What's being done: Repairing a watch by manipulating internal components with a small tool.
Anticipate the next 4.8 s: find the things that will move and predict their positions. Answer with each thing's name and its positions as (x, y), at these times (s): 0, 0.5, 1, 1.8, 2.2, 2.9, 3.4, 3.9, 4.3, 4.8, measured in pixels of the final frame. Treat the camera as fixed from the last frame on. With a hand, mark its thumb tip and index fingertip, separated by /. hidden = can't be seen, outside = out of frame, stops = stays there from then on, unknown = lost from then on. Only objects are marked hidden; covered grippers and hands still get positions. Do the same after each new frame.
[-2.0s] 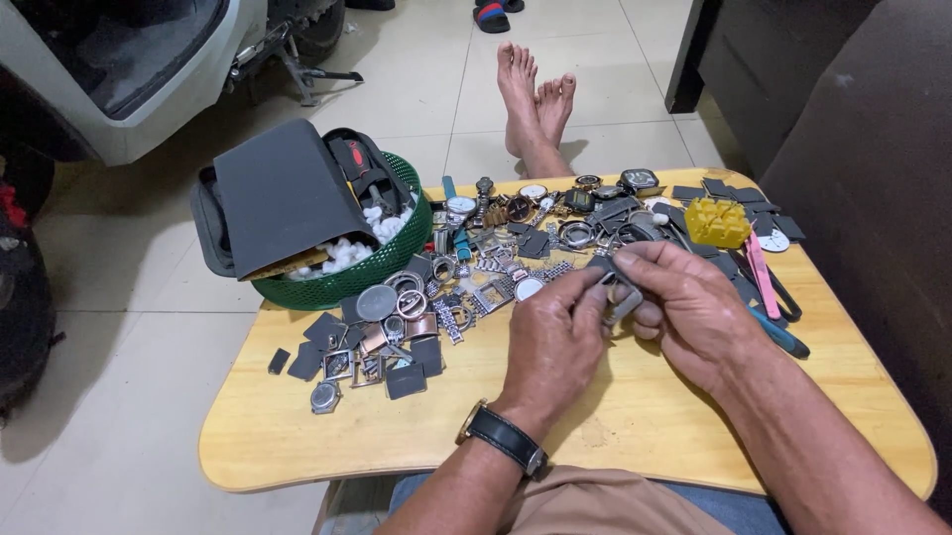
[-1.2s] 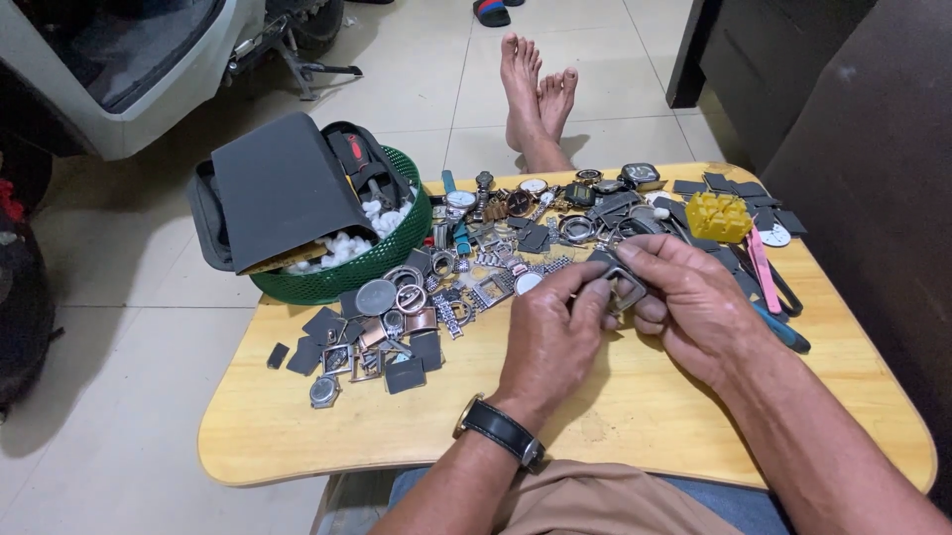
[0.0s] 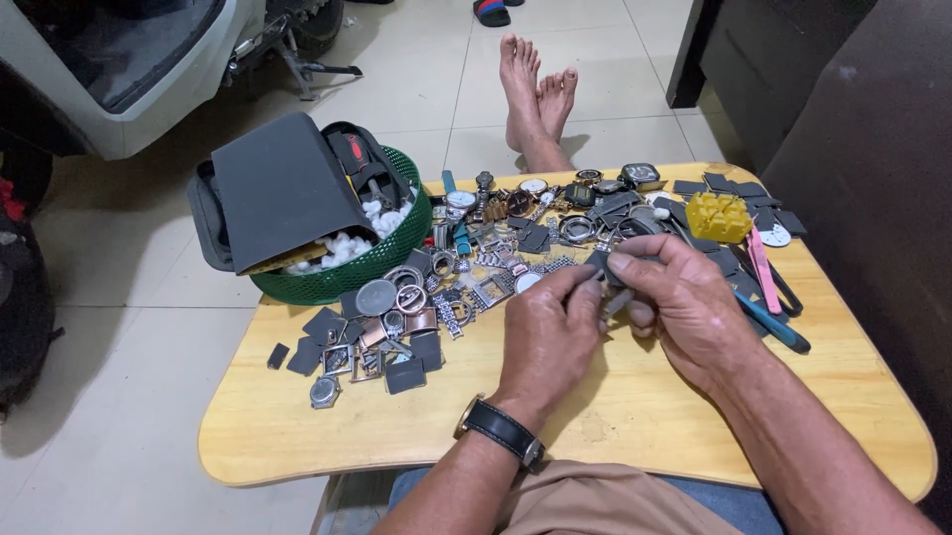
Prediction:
square silver watch case: (611, 293) (594, 280) (601, 289) (608, 296) (603, 293) (603, 294) (601, 290) (587, 285) (593, 284) (617, 294)
left hand: (585, 284)/(595, 271) (571, 282)/(584, 268) (581, 281)/(589, 260) (577, 284)/(591, 283) (582, 281)/(590, 280) (585, 285)/(588, 276) (593, 282)/(594, 275) (569, 271)/(584, 268) (571, 271)/(587, 271) (588, 280)/(597, 288)
right hand: (616, 257)/(624, 247) (617, 261)/(622, 247) (619, 253)/(617, 244) (610, 255)/(611, 250) (616, 248)/(618, 245) (610, 251)/(618, 249) (617, 248)/(614, 246) (602, 271)/(610, 253) (608, 260)/(612, 247) (618, 248)/(622, 242)

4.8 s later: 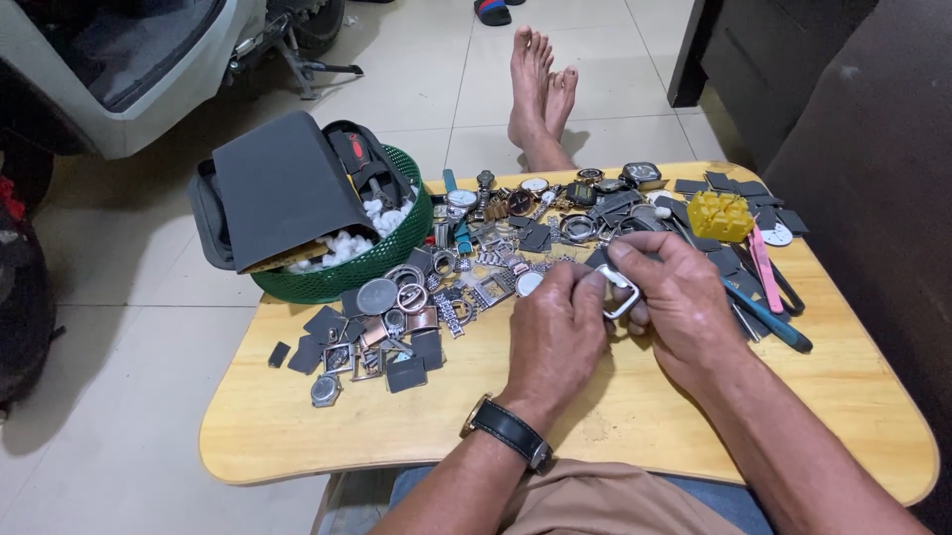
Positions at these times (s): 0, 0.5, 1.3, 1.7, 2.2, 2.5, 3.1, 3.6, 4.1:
square silver watch case: (617, 291) (587, 278) (592, 285) (598, 281) (592, 291) (594, 290) (607, 298) (591, 288) (577, 281)
small dark sandpaper piece: (601, 260) (603, 271) (601, 270) (605, 262) (600, 280) (597, 277) (598, 265) (596, 268) (594, 275)
left hand: (588, 277)/(596, 285) (565, 265)/(576, 272) (565, 271)/(580, 274) (579, 267)/(591, 273) (571, 271)/(585, 274) (566, 276)/(585, 276) (575, 273)/(591, 281) (563, 269)/(576, 264) (552, 271)/(564, 268)
right hand: (618, 245)/(622, 239) (603, 264)/(616, 256) (601, 259)/(618, 246) (611, 251)/(608, 247) (605, 266)/(606, 246) (597, 270)/(608, 251) (607, 255)/(614, 245) (604, 254)/(612, 244) (599, 271)/(608, 252)

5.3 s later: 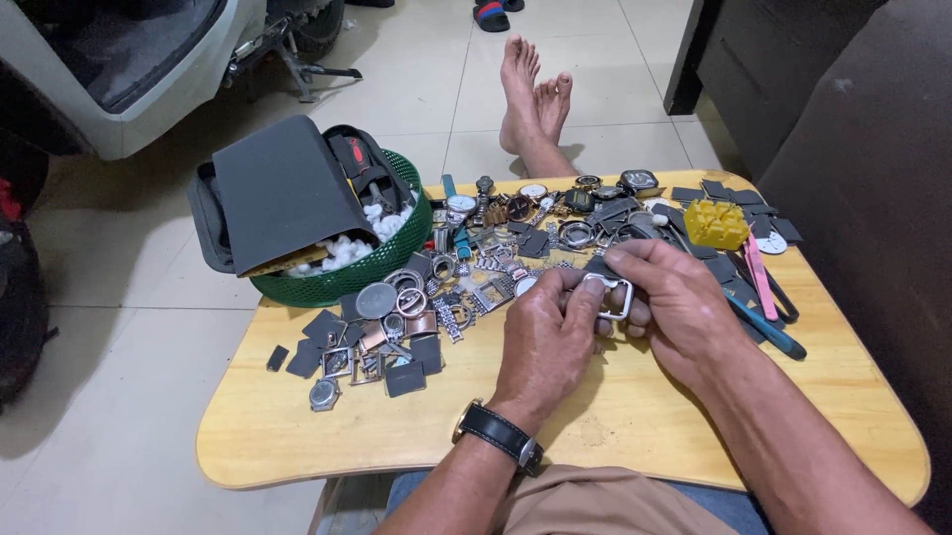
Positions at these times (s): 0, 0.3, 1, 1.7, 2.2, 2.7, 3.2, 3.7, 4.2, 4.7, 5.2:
square silver watch case: (607, 296) (582, 283) (573, 286) (588, 296) (586, 285) (587, 282) (569, 269) (584, 279) (566, 275) (555, 264) (565, 277)
small dark sandpaper piece: (599, 267) (597, 275) (582, 282) (592, 276) (598, 276) (599, 274) (630, 358) stops
teal-handled toothbrush: (729, 299) (729, 299) (729, 299) (729, 299) (729, 299) (729, 299) (729, 299) (698, 257) (636, 300) (640, 306) (644, 297)
left hand: (594, 283)/(597, 286) (561, 269)/(568, 272) (556, 272)/(569, 275) (570, 277)/(580, 283) (567, 277)/(578, 277) (562, 270)/(577, 270) (555, 267)/(562, 267) (572, 279)/(574, 272) (564, 275)/(567, 270) (550, 270)/(548, 270) (563, 281)/(550, 247)
right hand: (615, 252)/(615, 250) (599, 256)/(593, 247) (589, 269)/(604, 252) (600, 264)/(616, 249) (609, 261)/(621, 248) (611, 262)/(609, 251) (623, 328)/(624, 333) (696, 264)/(706, 260) (632, 307)/(623, 289) (634, 314)/(628, 296) (644, 302)/(640, 286)

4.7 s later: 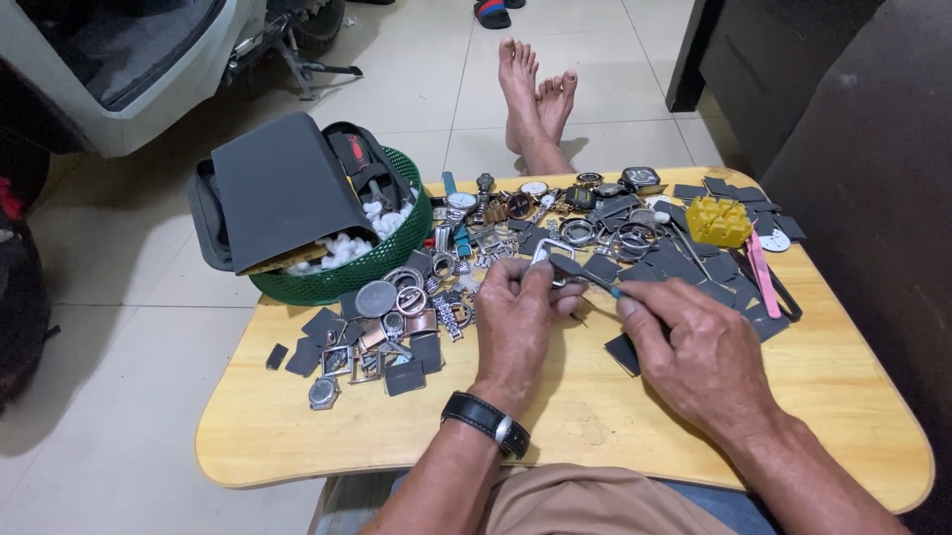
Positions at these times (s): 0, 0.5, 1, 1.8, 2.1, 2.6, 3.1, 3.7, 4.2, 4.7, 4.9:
square silver watch case: (552, 262) (562, 275) (559, 273) (557, 277) (550, 279) (559, 279) (550, 281) (572, 274) (569, 272) stops
teal-handled toothbrush: (637, 303) (641, 294) (650, 284) (638, 296) (627, 312) (642, 290) (626, 282) (652, 251) (645, 284) (644, 289) (630, 299)
left hand: (547, 267)/(545, 267) (560, 278)/(547, 245) (547, 274)/(544, 254) (529, 264)/(540, 253) (527, 272)/(538, 246) (552, 278)/(552, 246) (556, 279)/(544, 248) (564, 270)/(572, 269) (569, 273)/(570, 271) (549, 259)/(560, 261) (539, 261)/(554, 264)
right hand: (631, 311)/(625, 293) (641, 299)/(637, 283) (645, 287)/(641, 275) (643, 297)/(631, 290) (628, 311)/(617, 305) (641, 299)/(640, 284) (627, 299)/(623, 282) (634, 261)/(636, 285) (638, 284)/(653, 281) (633, 286)/(636, 286) (624, 292)/(628, 295)

